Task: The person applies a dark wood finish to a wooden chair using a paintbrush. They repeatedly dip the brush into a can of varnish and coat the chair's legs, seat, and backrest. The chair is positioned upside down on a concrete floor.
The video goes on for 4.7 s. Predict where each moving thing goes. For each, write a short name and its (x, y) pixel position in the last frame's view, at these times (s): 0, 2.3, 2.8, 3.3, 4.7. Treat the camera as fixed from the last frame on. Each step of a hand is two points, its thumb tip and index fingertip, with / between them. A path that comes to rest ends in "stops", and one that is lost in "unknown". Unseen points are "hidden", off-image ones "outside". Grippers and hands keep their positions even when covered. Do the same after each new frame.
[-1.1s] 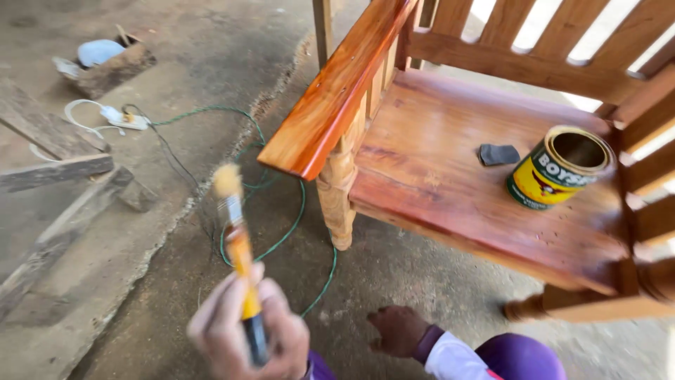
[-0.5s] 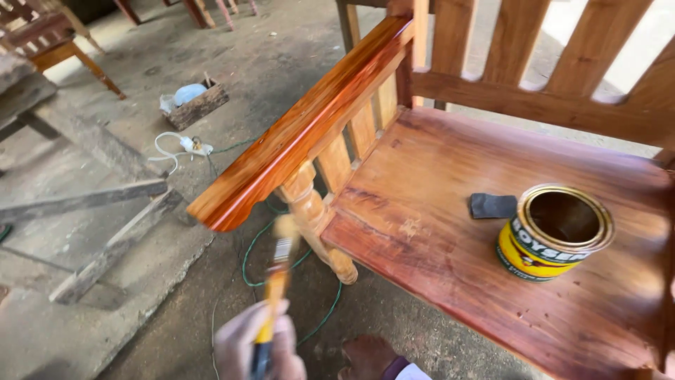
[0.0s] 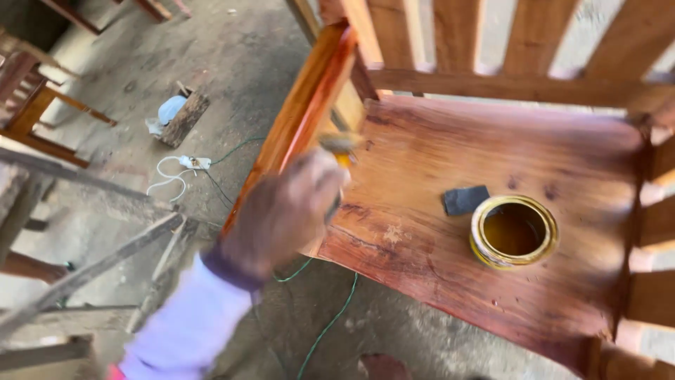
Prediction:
paintbrush with orange handle: (340, 158) (322, 172) (336, 159) (326, 129) (398, 161)
open yellow and green varnish can: (512, 232) (512, 232) (512, 232) (512, 232) (418, 217)
left hand: (334, 188)/(342, 178) (351, 195)/(347, 191) (360, 180)/(354, 174) (347, 151)/(342, 142) (398, 156)/(394, 159)

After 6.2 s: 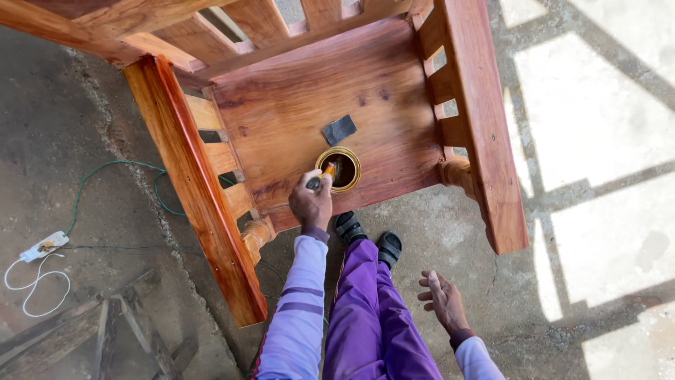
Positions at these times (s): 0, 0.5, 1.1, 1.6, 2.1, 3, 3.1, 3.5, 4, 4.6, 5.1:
left hand: (328, 174)/(320, 171) (311, 169)/(313, 172) (304, 187)/(310, 186) (306, 195)/(303, 191) (346, 202)/(347, 191) (348, 195)/(345, 183) (348, 196)/(346, 184) (339, 192)/(328, 186) (302, 184)/(308, 182) (304, 188)/(310, 188) (308, 185)/(307, 183)
right hand: (433, 272)/(425, 272) (425, 267)/(415, 268) (383, 239)/(379, 237) (411, 265)/(408, 266) (415, 272)/(411, 274) (425, 287)/(422, 287) (425, 287)/(422, 287) (426, 286)/(422, 286) (428, 286)/(425, 286) (439, 297)/(434, 299) (442, 305)/(439, 307)

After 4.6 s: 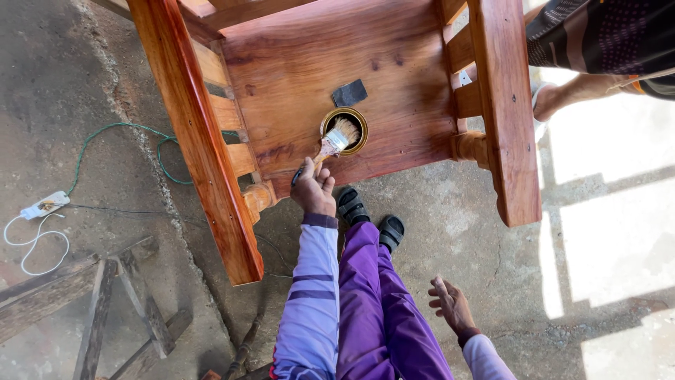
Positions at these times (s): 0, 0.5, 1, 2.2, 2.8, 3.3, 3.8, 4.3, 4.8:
paintbrush with orange handle: (326, 150) (327, 147) (330, 151) (342, 144) (341, 145) (398, 174) (444, 148) (464, 195) (472, 209)
left hand: (305, 159)/(312, 159) (309, 154)/(309, 153) (315, 156)/(314, 153) (351, 167)/(352, 154) (352, 167)/(349, 154) (393, 191)/(384, 178) (437, 164)/(432, 154) (456, 193)/(457, 192) (469, 216)/(464, 205)

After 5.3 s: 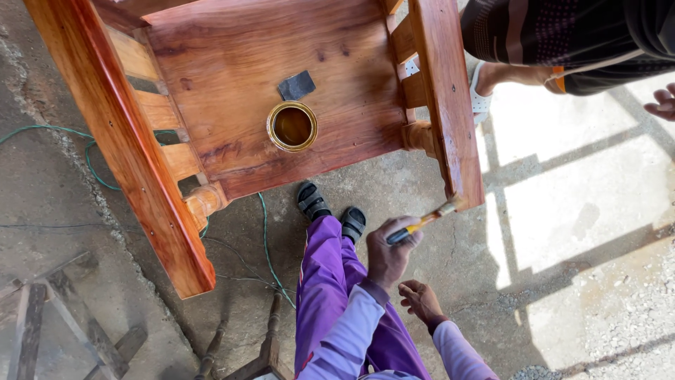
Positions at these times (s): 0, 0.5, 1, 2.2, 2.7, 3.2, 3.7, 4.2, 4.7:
paintbrush with orange handle: (427, 218) (423, 215) (447, 229) (472, 246) (451, 246) (463, 226) (486, 235) stops
left hand: (420, 229)/(417, 219) (416, 221)/(412, 213) (448, 242)/(440, 226) (465, 265)/(486, 266) (442, 255)/(463, 266) (457, 231)/(471, 238) (474, 240)/(495, 247) (479, 239)/(500, 248) (483, 242)/(498, 247)
right hand: (401, 285)/(400, 287) (396, 284)/(394, 286) (391, 291)/(384, 291) (396, 276)/(384, 269) (413, 219)/(405, 207) (418, 178)/(412, 168) (417, 188)/(412, 178) (415, 188)/(410, 176) (411, 186)/(407, 175)

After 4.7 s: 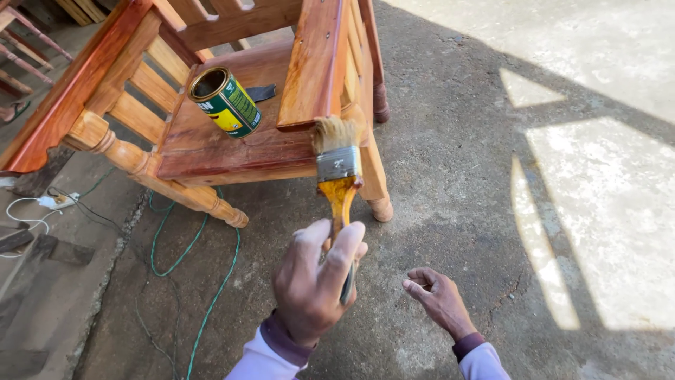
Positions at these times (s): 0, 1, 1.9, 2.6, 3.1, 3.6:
paintbrush with orange handle: (340, 193) (335, 218) (326, 190) (270, 162) (201, 167) (480, 1)
left hand: (367, 250)/(363, 228) (334, 263)/(341, 245) (336, 232)/(337, 209) (228, 185)/(231, 170) (110, 192)/(133, 187) outside
right hand: (405, 282)/(410, 275) (425, 303)/(434, 294) (409, 305)/(417, 300) (414, 307)/(422, 303) (423, 328)/(432, 327) outside

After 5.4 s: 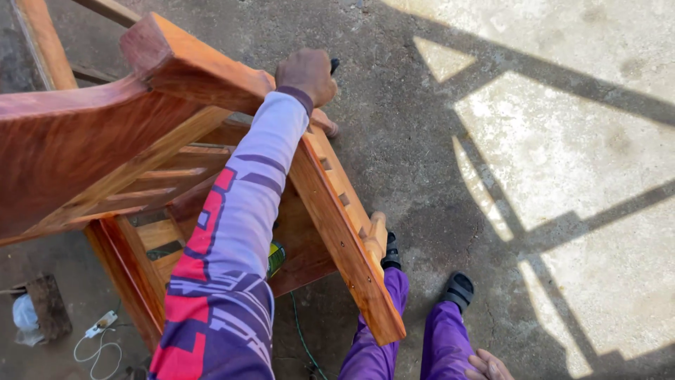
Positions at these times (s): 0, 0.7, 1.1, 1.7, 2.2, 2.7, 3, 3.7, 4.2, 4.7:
paintbrush with orange handle: (331, 70) (374, 240) (353, 243) outside outside outside (164, 377) (225, 278) (229, 272) (217, 282)
open yellow and green varnish can: (275, 259) (275, 259) (275, 259) (275, 259) (275, 259) (275, 259) (275, 259) (275, 259) (237, 271) (228, 277)
left hand: (333, 90)/(326, 87) (389, 256)/(388, 253) (356, 234)/(355, 232) outside outside outside outside/(167, 377) (225, 280)/(226, 276) (231, 279)/(230, 270) (209, 285)/(212, 278)

